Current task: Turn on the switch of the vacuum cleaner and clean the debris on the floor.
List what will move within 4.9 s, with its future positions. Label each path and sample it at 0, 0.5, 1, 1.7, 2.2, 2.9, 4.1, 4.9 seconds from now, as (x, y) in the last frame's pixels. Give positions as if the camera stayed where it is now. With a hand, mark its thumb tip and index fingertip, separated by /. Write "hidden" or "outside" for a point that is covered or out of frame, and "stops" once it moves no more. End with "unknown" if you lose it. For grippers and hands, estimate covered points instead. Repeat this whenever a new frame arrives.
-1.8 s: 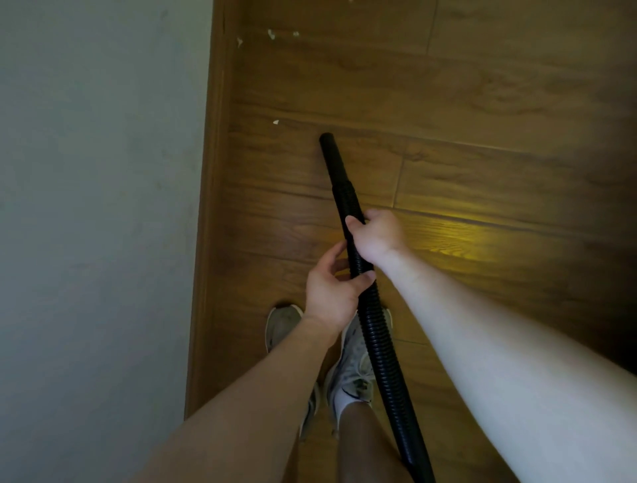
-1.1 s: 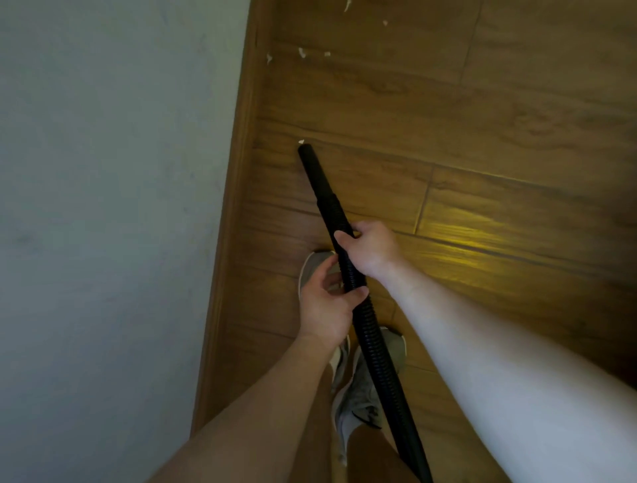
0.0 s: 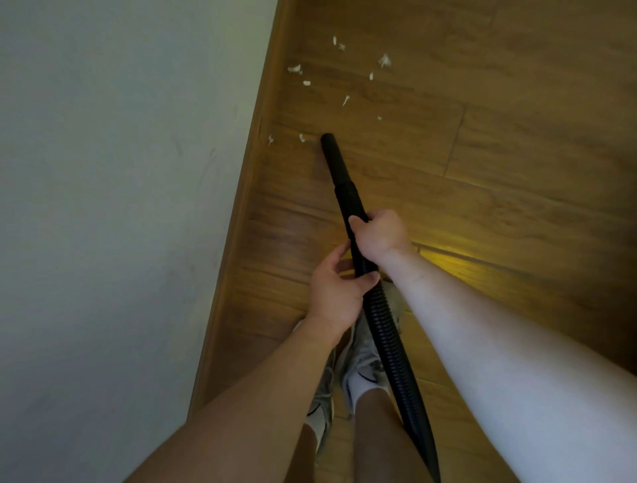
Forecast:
black ribbed vacuum hose with nozzle: (365, 269) (366, 249) (355, 236) (404, 237) (417, 217) (434, 149) (435, 96) (420, 143)
left hand: (376, 274)/(355, 239) (379, 253)/(351, 227) (366, 241)/(349, 210) (415, 238)/(398, 201) (431, 222)/(417, 185) (447, 153)/(436, 115) (452, 88)/(427, 59) (436, 137)/(411, 116)
right hand: (353, 214)/(354, 226) (340, 199)/(341, 207) (339, 184)/(340, 195) (398, 180)/(395, 191) (409, 160)/(405, 169) (426, 94)/(421, 114) (413, 45)/(411, 63) (398, 95)/(399, 109)

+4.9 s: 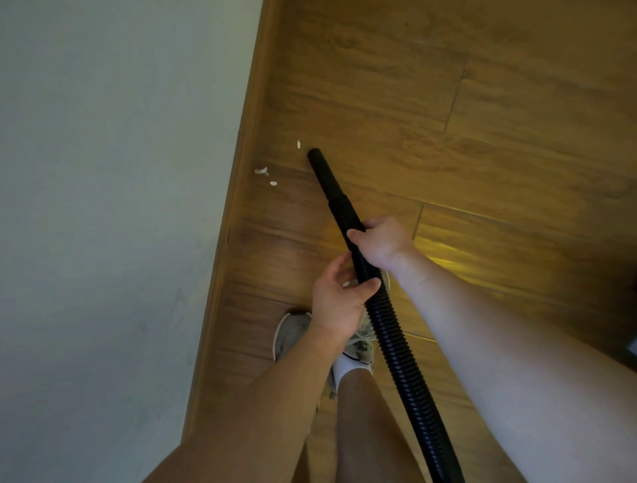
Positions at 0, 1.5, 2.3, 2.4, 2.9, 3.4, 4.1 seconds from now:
black ribbed vacuum hose with nozzle: (368, 277) (347, 311) (320, 386) (318, 396) (299, 461) outside outside
left hand: (379, 282)/(360, 252) (356, 320)/(339, 296) (333, 394)/(311, 376) (332, 405)/(311, 388) (312, 469)/(289, 451) outside outside
right hand: (350, 227)/(353, 232) (325, 272)/(329, 280) (297, 347)/(303, 343) (297, 359)/(303, 353) (275, 421)/(284, 412) (252, 469)/(260, 459) outside

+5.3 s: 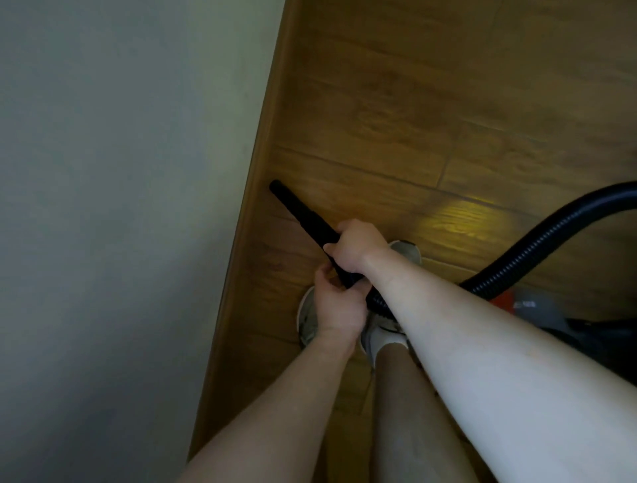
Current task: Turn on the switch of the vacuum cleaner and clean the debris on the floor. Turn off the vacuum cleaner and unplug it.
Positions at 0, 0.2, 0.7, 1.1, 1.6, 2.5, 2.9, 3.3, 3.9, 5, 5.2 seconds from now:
black ribbed vacuum hose with nozzle: (376, 302) (372, 318) (364, 339) (355, 361) (383, 374) (412, 403) (417, 394) (418, 396) (426, 399) (434, 386) (433, 373)
left hand: (368, 279)/(343, 258) (362, 295)/(340, 264) (354, 320)/(337, 291) (340, 344)/(316, 311) (356, 351)/(337, 321) (346, 372)/(322, 328) (343, 367)/(323, 325) (345, 370)/(327, 329) (350, 373)/(332, 333) (353, 362)/(335, 323) (349, 355)/(325, 320)
right hand: (326, 242)/(332, 239) (323, 253)/(330, 242) (314, 277)/(321, 268) (300, 306)/(307, 299) (319, 302)/(339, 272) (433, 399)/(448, 377) (450, 407)/(470, 400) (459, 397)/(488, 402) stops

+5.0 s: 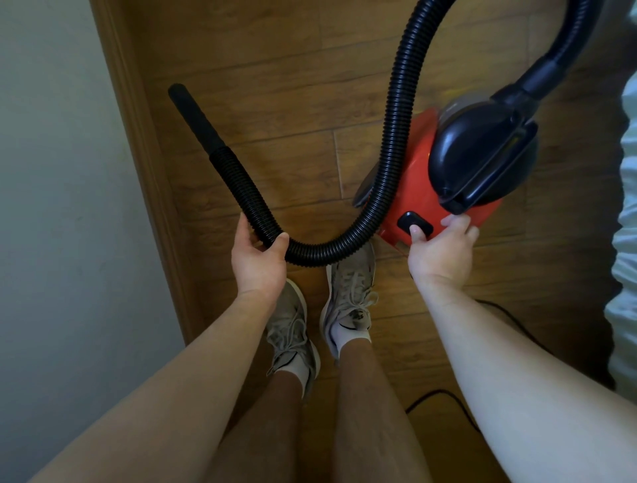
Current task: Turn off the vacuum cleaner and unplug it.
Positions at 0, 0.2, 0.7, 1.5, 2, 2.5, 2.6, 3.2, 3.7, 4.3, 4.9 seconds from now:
black ribbed vacuum hose with nozzle: (370, 219) (365, 208) (351, 189) outside stops
left hand: (282, 235)/(249, 205) (276, 230)/(242, 208) (270, 229)/(250, 224) (261, 221)/(209, 205) (231, 196)/(198, 169) (206, 142)/(178, 90) (181, 113)/(153, 53) unknown
right hand: (414, 225)/(443, 221) (413, 226)/(444, 220) (412, 227)/(443, 222) (407, 239)/(437, 215) (433, 230)/(448, 201) (501, 198)/(512, 152) (536, 191)/(546, 138) unknown

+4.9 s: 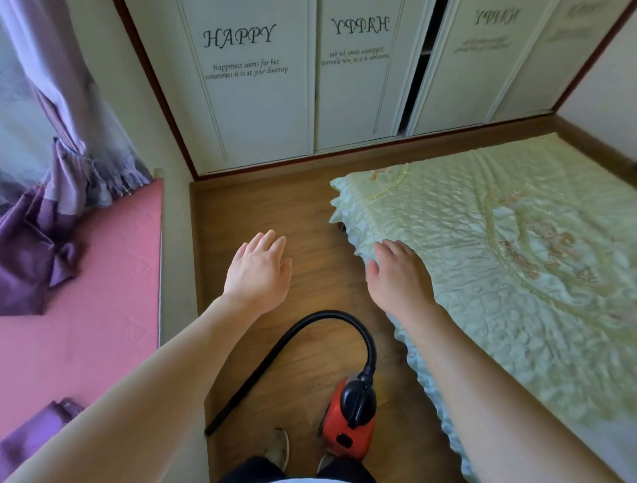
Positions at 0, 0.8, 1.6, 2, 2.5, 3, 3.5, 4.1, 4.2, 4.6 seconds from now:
left hand: (290, 252)/(283, 232) (357, 250)/(360, 224) outside outside unknown
right hand: (374, 260)/(378, 255) (457, 296)/(472, 290) outside unknown

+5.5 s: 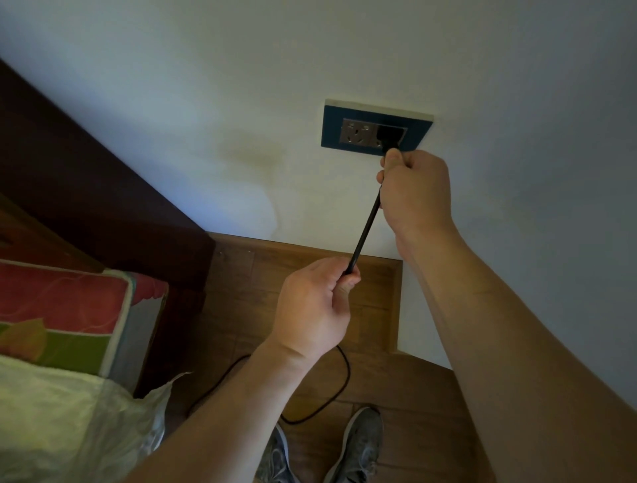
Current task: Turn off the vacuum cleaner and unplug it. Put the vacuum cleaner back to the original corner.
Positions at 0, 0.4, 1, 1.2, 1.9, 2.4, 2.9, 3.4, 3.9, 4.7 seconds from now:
black two-prong power plug with cord: (389, 138) (384, 209) (367, 218) (358, 211) outside hidden hidden hidden hidden outside
left hand: (352, 268)/(356, 278) (335, 327)/(341, 334) (331, 356)/(337, 337) (325, 360)/(331, 338) (208, 379)/(229, 334) unknown
right hand: (394, 149)/(377, 166) (385, 220)/(368, 233) (370, 229)/(353, 233) (359, 223)/(344, 224) (109, 2)/(112, 31) unknown

